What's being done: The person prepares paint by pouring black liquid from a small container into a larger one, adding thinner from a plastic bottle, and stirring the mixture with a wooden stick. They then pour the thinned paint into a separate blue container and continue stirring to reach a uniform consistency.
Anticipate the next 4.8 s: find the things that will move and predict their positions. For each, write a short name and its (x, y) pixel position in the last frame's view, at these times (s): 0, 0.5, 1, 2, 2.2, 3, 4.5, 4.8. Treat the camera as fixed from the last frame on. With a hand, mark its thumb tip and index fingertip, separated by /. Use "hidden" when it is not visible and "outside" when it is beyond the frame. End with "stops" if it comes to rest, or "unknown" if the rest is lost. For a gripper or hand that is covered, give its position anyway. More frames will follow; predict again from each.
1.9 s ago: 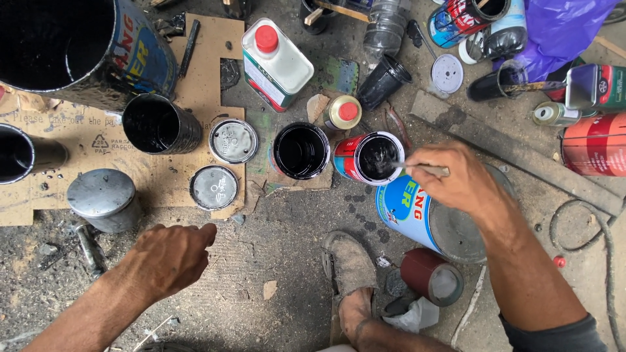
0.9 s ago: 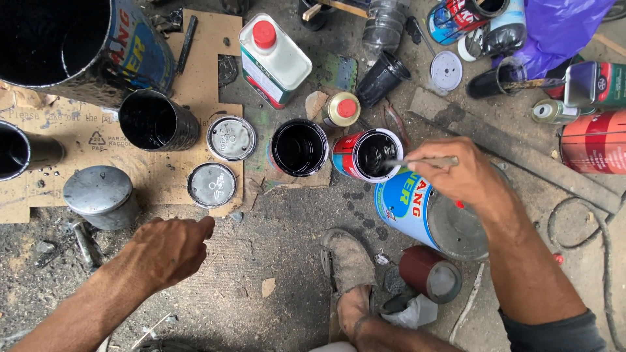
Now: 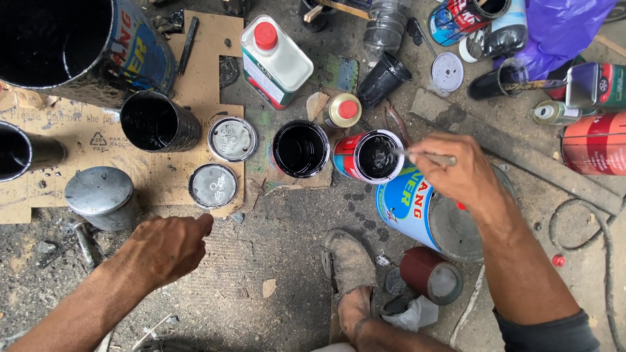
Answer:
wooden stirring stick: (421, 155) (408, 163) (420, 159) (418, 161) (413, 154) (413, 166) (415, 164) (421, 160)
left hand: (195, 235)/(194, 243) (191, 240)/(196, 236) (202, 241)/(198, 238) (199, 240)/(201, 228) (201, 241)/(201, 230) (208, 237)/(208, 226) (312, 242)/(297, 213) (372, 201)/(340, 155)
right hand: (413, 160)/(404, 154) (405, 166)/(395, 164) (409, 162)/(403, 157) (410, 162)/(402, 162) (403, 157)/(397, 153) (405, 166)/(397, 166) (409, 162)/(400, 167) (412, 159)/(405, 163)

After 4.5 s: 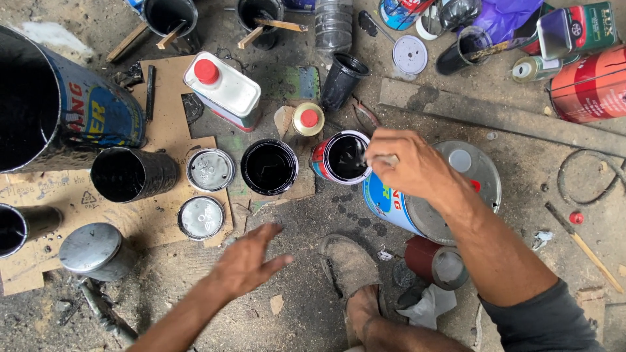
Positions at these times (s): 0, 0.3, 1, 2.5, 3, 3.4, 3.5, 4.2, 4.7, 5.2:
small red-labelled paint can with white rim: (343, 157) (343, 157) (342, 172) stops
wooden stirring stick: (376, 160) (380, 156) (378, 176) (373, 170) (366, 175) (375, 167) (374, 177) (360, 179) (373, 177) (359, 171)
left hand: (294, 257)/(280, 230) (349, 203)/(310, 165) (352, 196)/(320, 152) (342, 202)/(321, 153) stops
right hand: (370, 160)/(363, 166) (371, 157)/(364, 162) (370, 176)/(365, 184) (372, 175)/(363, 182) (364, 177)/(349, 179) (369, 172)/(362, 177) (369, 179)/(362, 184) (359, 181)/(350, 185) (366, 180)/(362, 188) (355, 176)/(351, 184)

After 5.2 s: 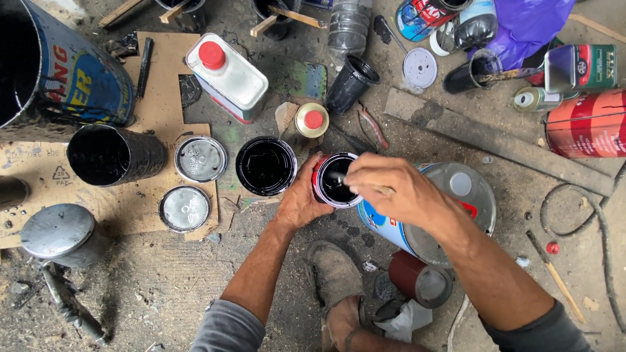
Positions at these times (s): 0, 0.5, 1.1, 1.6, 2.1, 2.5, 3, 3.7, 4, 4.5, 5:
small red-labelled paint can with white rim: (339, 179) (341, 179) (341, 182) (340, 181) (342, 180) (340, 180) (340, 181) (344, 190) (347, 214) (283, 266) (219, 253)
wooden stirring stick: (363, 184) (371, 186) (375, 179) (378, 178) (373, 184) (369, 178) (366, 190) (381, 197) (400, 231) (343, 326) (332, 255)
left hand: (340, 210)/(322, 157) (339, 210)/(322, 157) (339, 211)/(322, 158) (340, 212)/(322, 158) (339, 211)/(322, 156) (338, 211)/(321, 157) (338, 211)/(320, 157) (350, 218)/(323, 167) (357, 246)/(322, 187) (303, 296)/(242, 232) (250, 278)/(165, 234)
right hand: (358, 188)/(353, 196) (367, 184)/(360, 191) (370, 182)/(361, 186) (370, 184)/(361, 186) (368, 187)/(358, 189) (363, 180)/(356, 187) (361, 191)/(354, 195) (374, 197)/(366, 205) (383, 231)/(383, 243) outside/(359, 340) (433, 282)/(417, 276)

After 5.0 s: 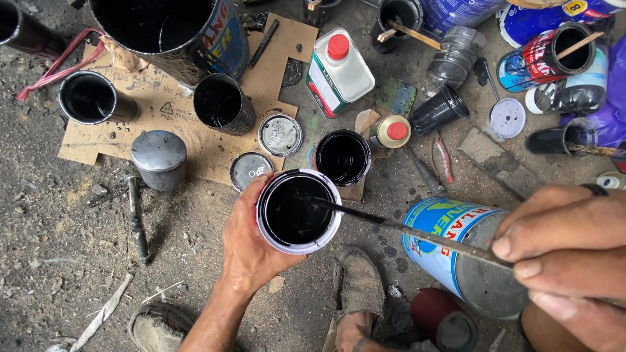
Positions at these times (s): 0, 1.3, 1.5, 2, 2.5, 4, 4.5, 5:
small red-labelled paint can with white rim: (298, 211) (306, 165) (310, 162) (314, 158) (314, 154) (293, 182) (390, 221) (393, 189)
wooden stirring stick: (430, 238) (464, 162) (465, 162) (465, 162) (465, 166) (450, 154) (439, 160) (440, 155)
left hand: (315, 244)/(263, 178) (308, 207)/(280, 139) (316, 200)/(284, 135) (317, 187)/(289, 125) (327, 180)/(292, 122) (262, 167)/(303, 156) (405, 241)/(366, 198) (404, 204)/(360, 186)
right hand: (539, 288)/(522, 278) (446, 158)/(444, 161) (448, 158)/(446, 161) (449, 156)/(448, 160) (450, 161)/(450, 161) (433, 155)/(430, 148) (431, 164)/(425, 160) (431, 156)/(423, 152)

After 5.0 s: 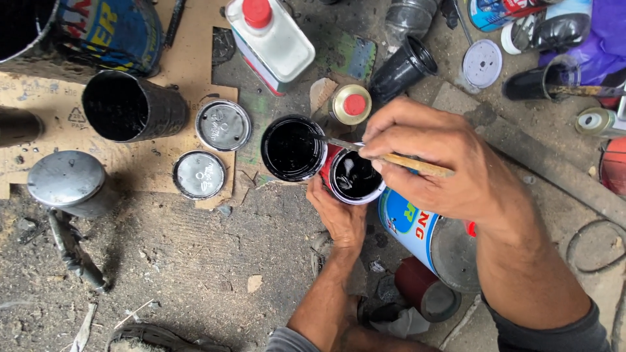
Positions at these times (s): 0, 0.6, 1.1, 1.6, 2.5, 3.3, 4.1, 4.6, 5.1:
small red-labelled paint can with white rim: (354, 174) (347, 172) (350, 168) (352, 163) (344, 175) (337, 171) (347, 172) (356, 171) (360, 171)
wooden stirring stick: (383, 155) (371, 148) (383, 162) (385, 167) (375, 181) (374, 175) (388, 176) (455, 181) (424, 177)
left hand: (367, 191)/(318, 175) (355, 197)/(315, 173) (365, 205)/(308, 174) (375, 183)/(317, 166) (376, 206)/(328, 166) (364, 203)/(340, 170) (375, 202)/(322, 169) (374, 194)/(321, 167) (377, 192)/(325, 163)
right hand: (373, 157)/(363, 153) (379, 161)/(369, 159) (367, 182)/(363, 178) (370, 183)/(369, 177) (351, 204)/(350, 198) (333, 194)/(333, 188) (358, 190)/(358, 184) (483, 197)/(490, 183) (420, 189)/(419, 176)

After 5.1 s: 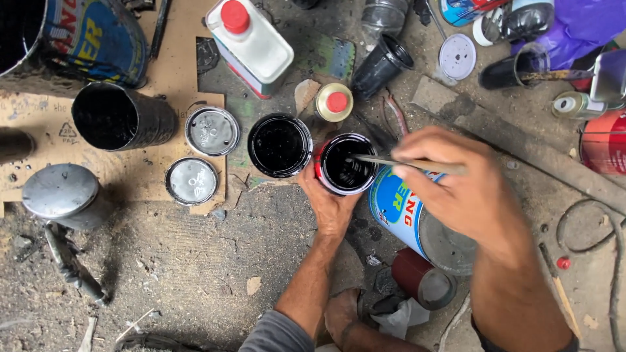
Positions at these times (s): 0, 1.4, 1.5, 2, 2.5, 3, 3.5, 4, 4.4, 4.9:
wooden stirring stick: (405, 163) (398, 151) stops
large blue thinner can with red handle: (438, 217) (442, 213) (443, 214) (447, 231) (426, 235) (436, 236) (470, 257) (511, 266) (530, 274) (542, 287)
left hand: (364, 183)/(312, 159) (343, 189)/(304, 166) (344, 189)/(302, 169) (226, 304)/(220, 277) (174, 337)/(163, 313) (170, 335)/(160, 310) (175, 326)/(166, 301) (178, 325)/(163, 304) (181, 322)/(166, 301) (180, 319)/(161, 303)
right hand: (398, 171)/(396, 159) (457, 223)/(470, 225) (455, 226)/(463, 213) (421, 241)/(438, 197) (381, 226)/(411, 219) (380, 213)/(403, 172) (407, 229)/(423, 182) (440, 249)/(447, 197) (453, 256)/(457, 199) (463, 265)/(468, 213)

